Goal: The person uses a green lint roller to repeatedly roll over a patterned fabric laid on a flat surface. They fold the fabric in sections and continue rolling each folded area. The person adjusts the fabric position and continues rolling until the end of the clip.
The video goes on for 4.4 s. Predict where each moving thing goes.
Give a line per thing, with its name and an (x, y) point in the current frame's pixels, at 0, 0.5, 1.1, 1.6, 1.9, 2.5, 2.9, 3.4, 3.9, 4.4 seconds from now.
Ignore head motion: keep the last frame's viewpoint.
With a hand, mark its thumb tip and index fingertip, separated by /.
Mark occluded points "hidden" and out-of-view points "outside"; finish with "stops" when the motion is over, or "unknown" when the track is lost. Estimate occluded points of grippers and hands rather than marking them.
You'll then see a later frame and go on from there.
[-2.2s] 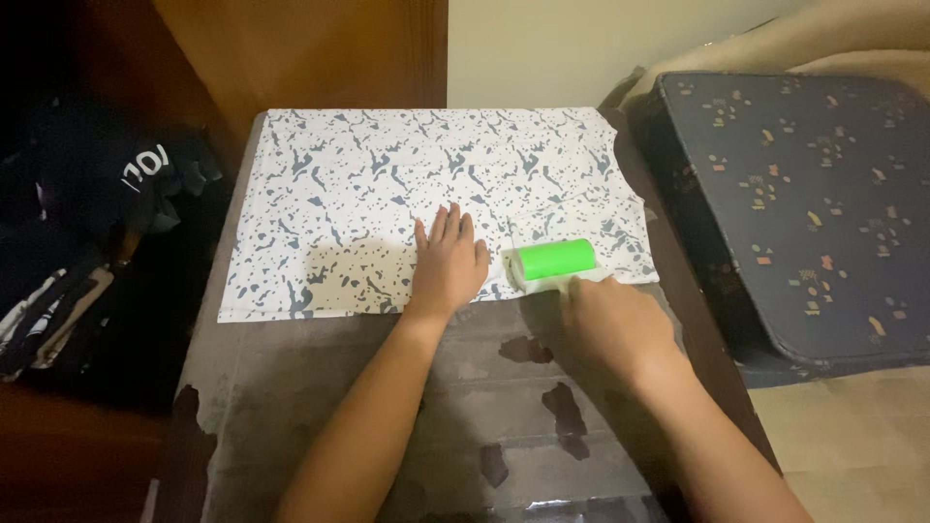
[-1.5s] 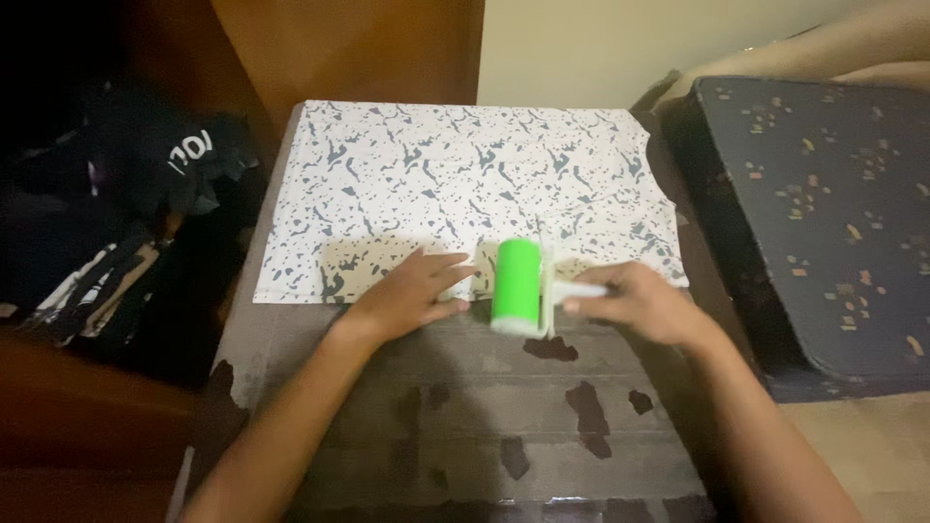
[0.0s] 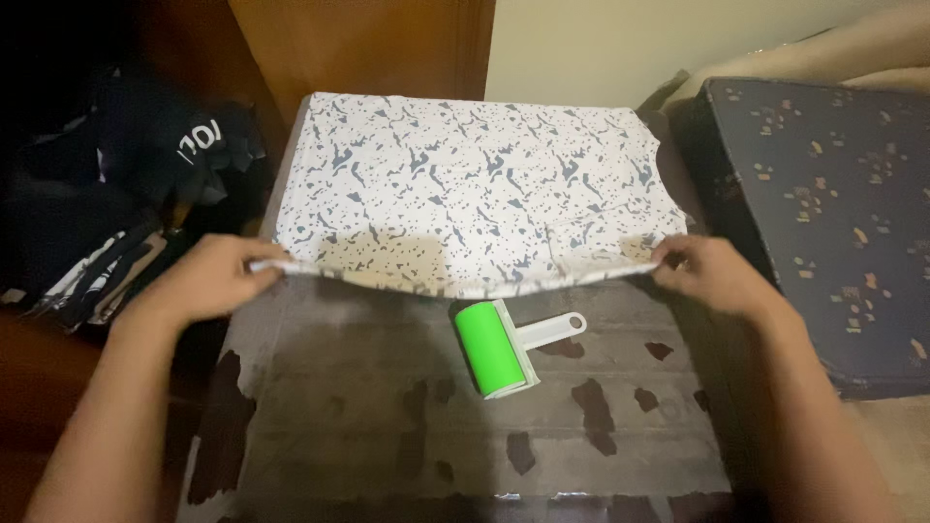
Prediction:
green lint roller with white handle: (494, 347) (494, 347) (494, 347) (494, 347) (494, 347) (494, 347) (494, 347) (535, 271) (678, 208) (665, 180)
white fabric with gray speckled pattern: (474, 193) (475, 164) stops
left hand: (273, 275)/(287, 262) (295, 175)/(298, 165) (304, 177)/(285, 160) (480, 214)/(462, 179) (437, 202)/(398, 172) (378, 205)/(334, 179) (469, 231)/(454, 201) (502, 225)/(503, 212) (588, 253)/(587, 222) (587, 256)/(587, 227)
right hand: (658, 278)/(654, 265) (636, 188)/(636, 187) (639, 176)/(633, 169) (511, 215)/(510, 182) (523, 215)/(521, 180) (628, 196)/(642, 162) (560, 317)/(539, 268) (597, 292)/(580, 266) (697, 232)/(701, 226) (669, 213)/(672, 216)

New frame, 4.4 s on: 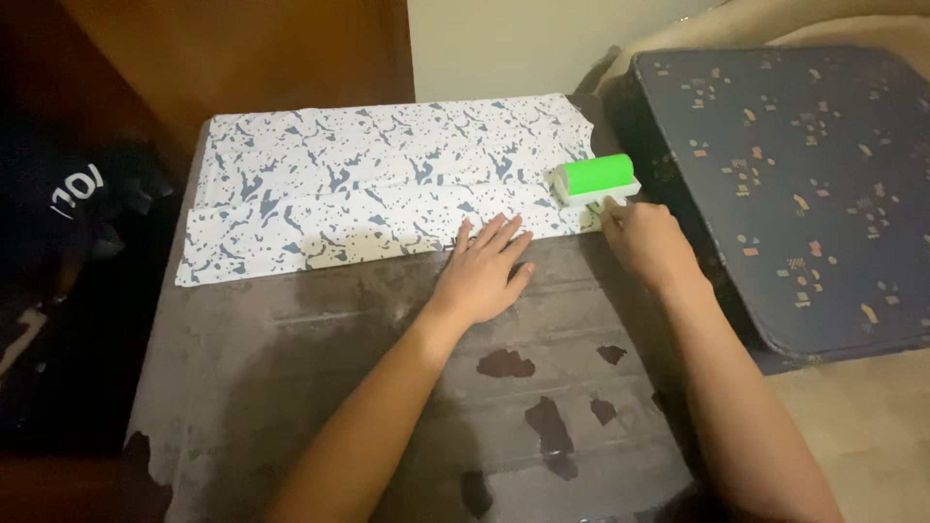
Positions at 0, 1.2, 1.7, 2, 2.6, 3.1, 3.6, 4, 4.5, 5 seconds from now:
green lint roller with white handle: (597, 177) (611, 211) (611, 212) (578, 219) (561, 193) (562, 198) (573, 221) (575, 226) (534, 232) (523, 206)
left hand: (528, 266)/(526, 234) (525, 267)/(522, 232) (517, 256)/(515, 236) (505, 250)/(504, 233) (504, 260)/(503, 234) (502, 259)/(502, 234) (501, 259)/(503, 233) (485, 238)/(490, 223) (464, 237)/(446, 211) (467, 239)/(446, 212)
right hand: (605, 212)/(609, 213) (628, 234)/(639, 241) (626, 228)/(644, 239) (591, 241)/(614, 254) (565, 228)/(573, 233) (566, 234)/(573, 235) (581, 253)/(601, 261) (585, 257)/(603, 265) (544, 271)/(559, 276) (531, 236)/(544, 243)

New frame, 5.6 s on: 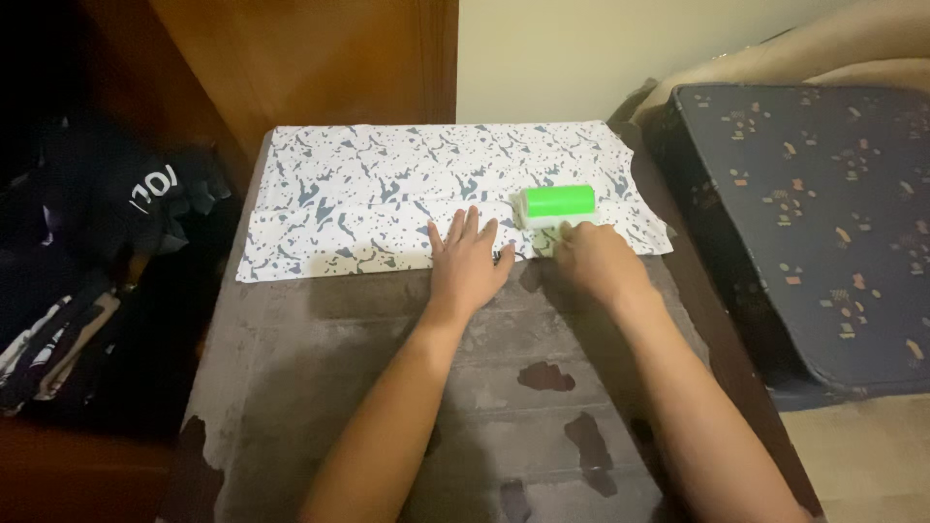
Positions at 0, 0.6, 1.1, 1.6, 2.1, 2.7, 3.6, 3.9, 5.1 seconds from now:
green lint roller with white handle: (558, 203) (567, 227) (569, 226) (516, 235) (504, 223) (494, 196) (504, 233) (506, 250) (454, 229)
left hand: (509, 247)/(491, 221) (508, 247)/(490, 221) (507, 246)/(490, 221) (440, 230)/(441, 209) (449, 227)/(441, 209) (449, 229)/(441, 211) (447, 229)/(442, 211) (442, 231)/(442, 212) (409, 249)/(403, 223)
right hand: (562, 247)/(570, 241) (572, 264)/(587, 267) (575, 265)/(592, 269) (526, 270)/(537, 276) (509, 259)/(517, 271) (494, 240)/(503, 234) (506, 270)/(522, 281) (519, 300)/(530, 299) (457, 274)/(468, 275)

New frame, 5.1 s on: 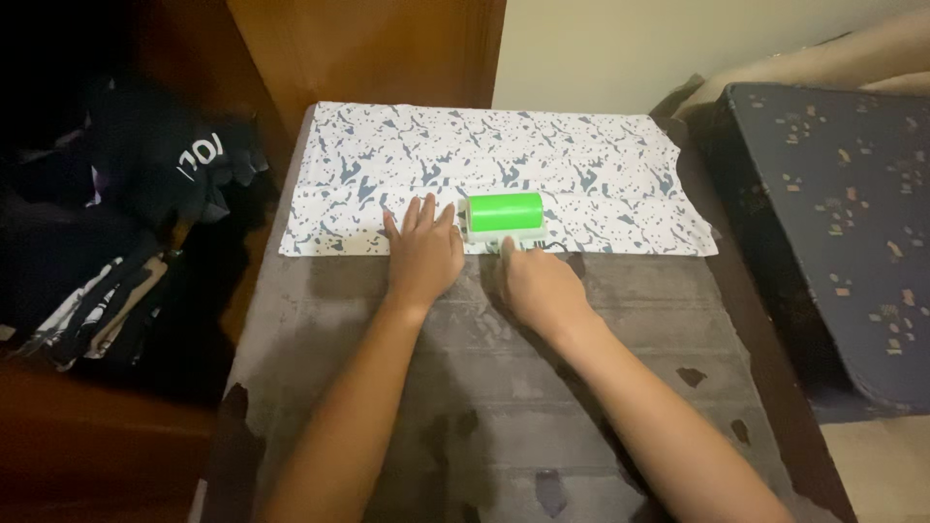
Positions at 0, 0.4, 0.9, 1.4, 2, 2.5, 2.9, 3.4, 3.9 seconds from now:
green lint roller with white handle: (504, 215) (502, 198) (498, 183) (500, 197) (503, 219) (505, 231) (463, 231) (460, 208) (455, 183)
left hand: (453, 233)/(449, 207) (454, 231)/(449, 207) (453, 230)/(448, 208) (453, 231)/(448, 208) (452, 233)/(448, 208) (434, 222)/(432, 210) (410, 222)/(401, 202) stops
right hand: (505, 260)/(514, 262) (493, 250)/(513, 247) (490, 230)/(503, 225) (494, 243)/(512, 246) (501, 269)/(518, 275) (505, 272)/(518, 277) (466, 277)/(480, 281) (456, 264)/(468, 254) (447, 235)/(460, 229)

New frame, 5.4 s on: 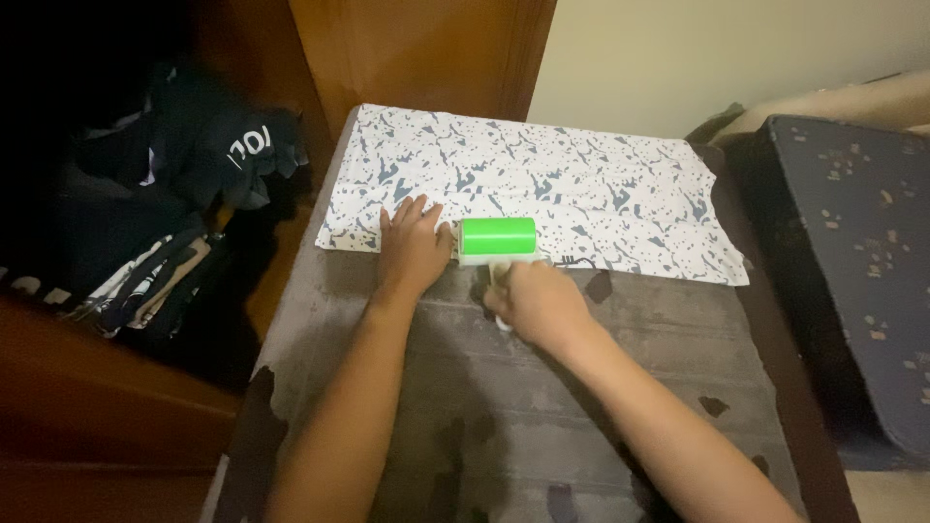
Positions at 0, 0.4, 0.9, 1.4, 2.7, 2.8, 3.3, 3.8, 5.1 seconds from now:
green lint roller with white handle: (498, 238) (493, 241) (490, 241) (432, 238) (437, 196) (437, 200) (434, 227) (397, 234) (399, 219)
left hand: (444, 226)/(439, 205) (437, 212)/(431, 192) (500, 300)/(474, 254) (431, 281)/(421, 273) (433, 234)/(432, 236) (432, 238)/(433, 242) (433, 266)/(432, 277) (397, 258)/(392, 268) (404, 247)/(398, 253)
right hand: (488, 292)/(504, 289) (474, 301)/(483, 286) (546, 241)/(543, 213) (512, 267)/(511, 237) stops

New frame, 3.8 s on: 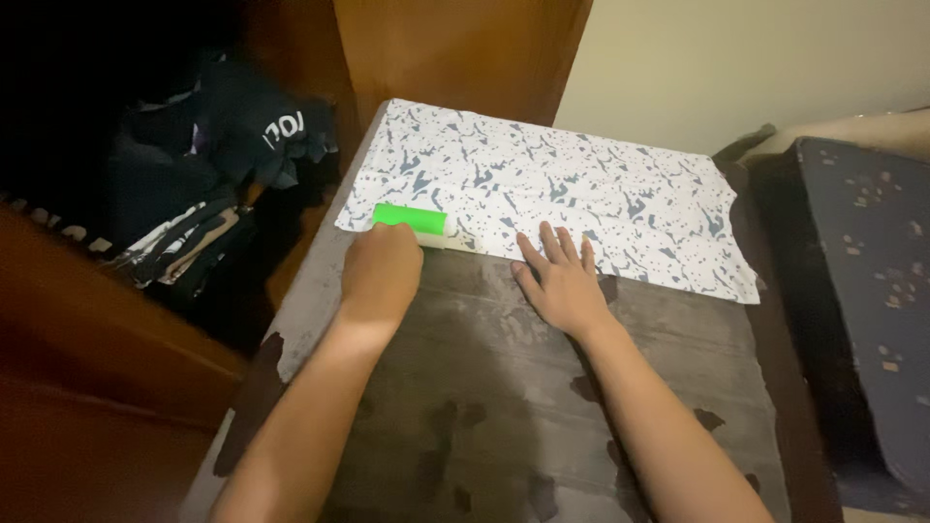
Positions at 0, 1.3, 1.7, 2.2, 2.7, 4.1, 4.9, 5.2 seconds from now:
green lint roller with white handle: (410, 222) (413, 209) (410, 219) (393, 207) (363, 208) (368, 215) (549, 275) (541, 225)
left hand: (408, 246)/(402, 255) (416, 237)/(410, 242) (405, 245)/(407, 254) (384, 228)/(375, 236) (358, 230)/(346, 229) (357, 232)/(351, 223) (491, 294)/(506, 267) (499, 242)/(511, 220)
right hand: (516, 269)/(521, 236) (517, 267)/(522, 235) (517, 266)/(520, 235) (510, 267)/(510, 230) (503, 274)/(506, 243) (508, 278)/(512, 246) (622, 266)/(634, 235) (633, 285)/(635, 252)

